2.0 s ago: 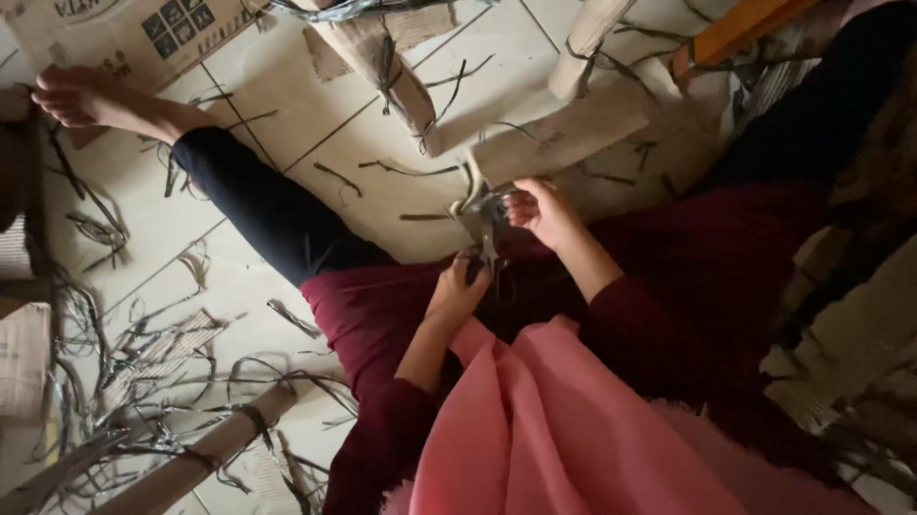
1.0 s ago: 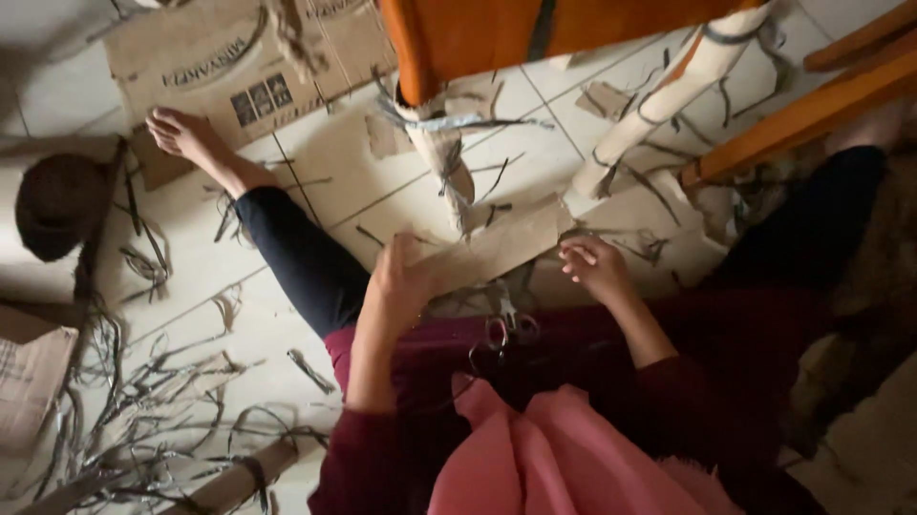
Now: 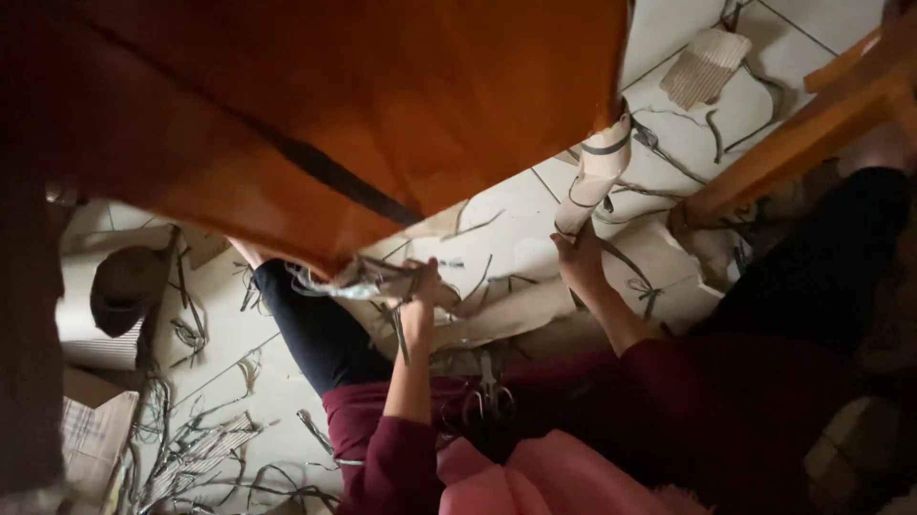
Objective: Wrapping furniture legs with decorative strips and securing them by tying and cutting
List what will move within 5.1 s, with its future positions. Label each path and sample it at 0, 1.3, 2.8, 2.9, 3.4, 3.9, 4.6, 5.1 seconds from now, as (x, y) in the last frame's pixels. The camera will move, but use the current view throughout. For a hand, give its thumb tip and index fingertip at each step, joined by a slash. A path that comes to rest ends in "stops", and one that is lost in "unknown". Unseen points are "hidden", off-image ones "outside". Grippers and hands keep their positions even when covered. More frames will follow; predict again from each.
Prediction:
orange wooden side table: (372, 114) (435, 125) (330, 290) stops
corrugated cardboard strip: (502, 315) (502, 315) (502, 315) (502, 315) (502, 315) (502, 315) (480, 354) (459, 362)
bundle of grey raffia strings: hidden hidden (446, 375) (476, 375) (495, 376) (471, 378) hidden hidden
left hand: (439, 255)/(441, 274) (554, 304)/(521, 256) (477, 377)/(446, 360) (478, 381)/(457, 360) (480, 372)/(472, 355) (474, 384)/(473, 363) (474, 385)/(473, 343) (442, 353)/(410, 334)
right hand: (549, 231)/(571, 208) (552, 276)/(548, 262) (550, 358)/(568, 332) (530, 379)/(549, 350) (551, 364)/(551, 359) (507, 317)/(499, 299) (503, 323)/(502, 322) (515, 324)/(514, 329)

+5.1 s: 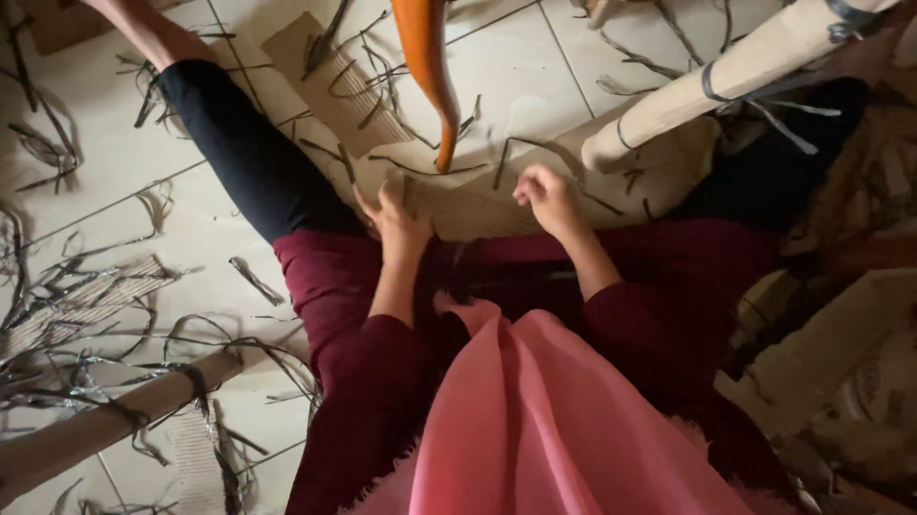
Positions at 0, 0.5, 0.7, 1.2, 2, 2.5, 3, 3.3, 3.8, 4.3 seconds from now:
corrugated cardboard strip: (470, 207) (483, 214) (478, 203) (482, 179) (422, 179) (418, 210) (423, 246) (444, 236) (434, 229) (385, 73)
grey raffia string: (509, 154) (517, 154) (508, 154) (509, 135) (510, 73) (509, 85) (476, 121) (500, 111) (546, 76) (519, 76)
left hand: (435, 204)/(406, 176) (424, 218)/(406, 204) (411, 202)/(405, 182) (440, 208)/(417, 148) (480, 224)/(439, 153) (457, 192)/(442, 178) (488, 231)/(454, 182) (478, 213)/(457, 144) (439, 169)/(449, 169) (414, 89)/(349, 41)
right hand: (522, 181)/(521, 185) (542, 203)/(551, 181) (537, 184)/(533, 168) (446, 228)/(470, 164) (485, 165)/(482, 147) (534, 161)/(533, 166) (529, 173)/(535, 180) (510, 211)/(508, 150) (493, 187)/(524, 191) (469, 102)/(490, 124)

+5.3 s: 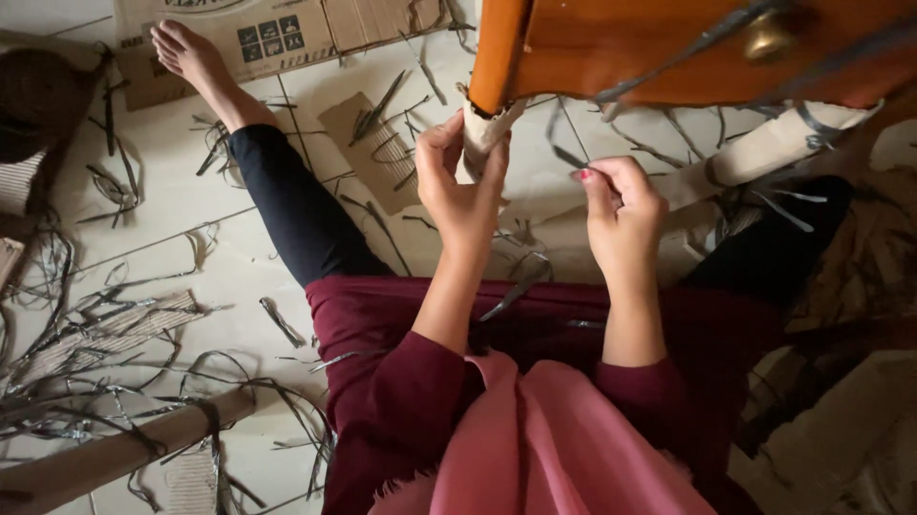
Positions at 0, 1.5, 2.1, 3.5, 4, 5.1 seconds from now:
grey raffia string: (562, 149) (526, 113) (510, 153) (471, 195) (510, 173) (546, 169)
left hand: (503, 136)/(458, 119) (503, 153)/(466, 120) (500, 146)/(449, 114) (515, 217)/(519, 208) (504, 191)/(428, 139) (526, 156)/(530, 156)
right hand: (591, 171)/(591, 170) (537, 115)/(530, 127) (503, 167)/(482, 157) (509, 167)/(500, 151) (529, 173)/(504, 178) (595, 182)/(564, 165)

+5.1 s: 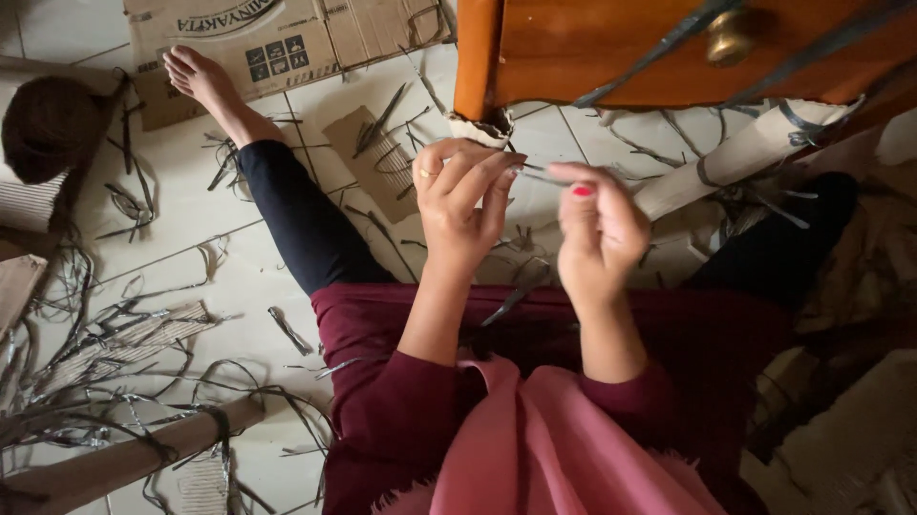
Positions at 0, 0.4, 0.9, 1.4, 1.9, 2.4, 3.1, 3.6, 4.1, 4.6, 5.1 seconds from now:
grey raffia string: (533, 172) (519, 160) (490, 155) (494, 155) (510, 151) (507, 152) (505, 161) (505, 169) (485, 169) (466, 158) (467, 146)
left hand: (513, 160)/(518, 159) (505, 164)/(511, 164) (490, 152)/(501, 160) (494, 152)/(505, 156) (515, 174)/(515, 171) (506, 171)/(514, 167) (509, 181)/(511, 181) (504, 182)/(515, 187) (444, 161)/(456, 166) (399, 151)/(409, 155) (401, 140)/(409, 139)
right hand: (580, 182)/(550, 166) (525, 159)/(519, 145) (513, 168)/(513, 166) (514, 161)/(518, 161) (524, 150)/(524, 155) (525, 165)/(531, 150) (517, 167)/(517, 153) (505, 177)/(507, 159) (521, 170)/(514, 172) (534, 151)/(517, 169) (517, 124)/(507, 135)

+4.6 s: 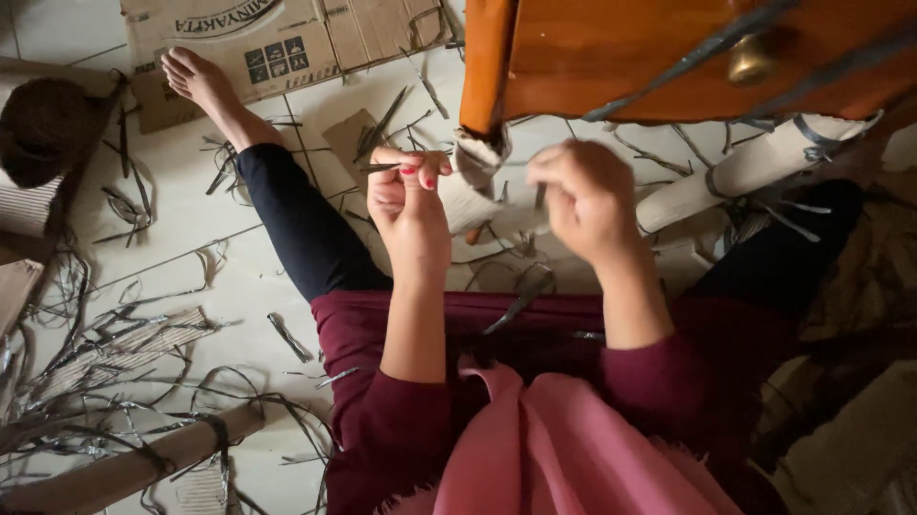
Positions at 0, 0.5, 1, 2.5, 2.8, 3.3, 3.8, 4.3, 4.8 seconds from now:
grey raffia string: (476, 169) (476, 155) (501, 154) (486, 143) (494, 147) (504, 150) (493, 157) (488, 155) (498, 160)
left hand: (407, 161)/(416, 164) (408, 149)/(416, 147) (479, 175)/(474, 168) (501, 186)/(476, 157) (489, 180)/(459, 157) (482, 176)/(449, 149) (478, 181)/(438, 152) (434, 169)/(394, 160) (489, 296)/(481, 277)
right hand: (545, 162)/(527, 179) (527, 132)/(517, 143) (552, 157)/(540, 165) (505, 168)/(502, 166) (497, 170)/(497, 165) (499, 172)/(499, 170) (490, 176)/(490, 176) (532, 153)/(541, 147) (573, 316)/(577, 318)

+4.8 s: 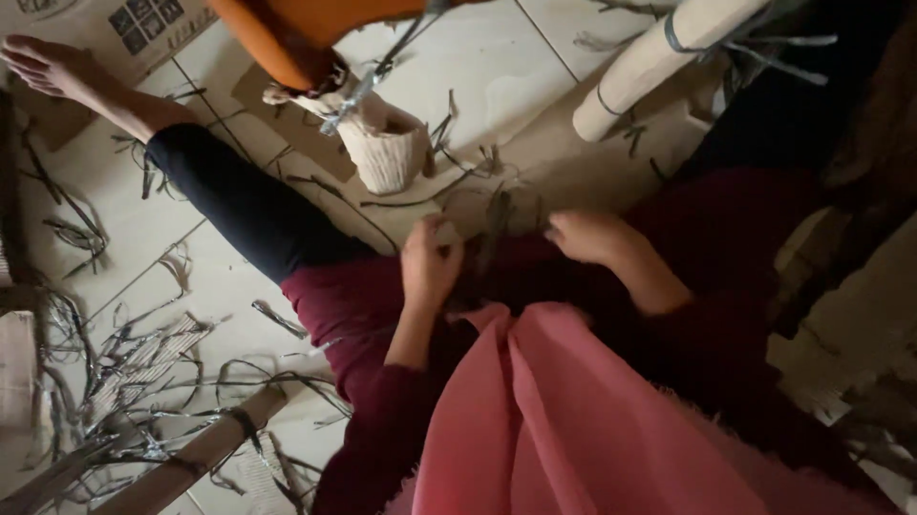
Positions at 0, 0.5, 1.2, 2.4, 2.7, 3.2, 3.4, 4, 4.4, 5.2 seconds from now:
corrugated cardboard strip: (375, 140) (375, 140) (375, 140) (375, 140) (375, 140) (384, 143) (395, 145) (401, 128) (398, 119) (394, 128)
grey raffia string: hidden (523, 189) (538, 177) (502, 240) (482, 238) (505, 168) (506, 164) (493, 154) (497, 141) (498, 129)
left hand: (456, 235)/(443, 217) (480, 240)/(471, 240) (476, 228)/(473, 238) (426, 211)/(437, 216) (408, 216)/(423, 225) (387, 181)/(344, 152) (434, 172)/(386, 130) (456, 124)/(386, 109) (421, 107)/(388, 92) (429, 144)/(393, 122)
right hand: (552, 234)/(559, 233) (532, 199)/(544, 195) (564, 157)/(554, 164) (535, 252)/(536, 242) (535, 246)/(529, 235) (563, 182)/(564, 170) (569, 173)/(570, 160) (565, 175)/(564, 167) (576, 169)/(577, 162) (568, 161)/(569, 153)

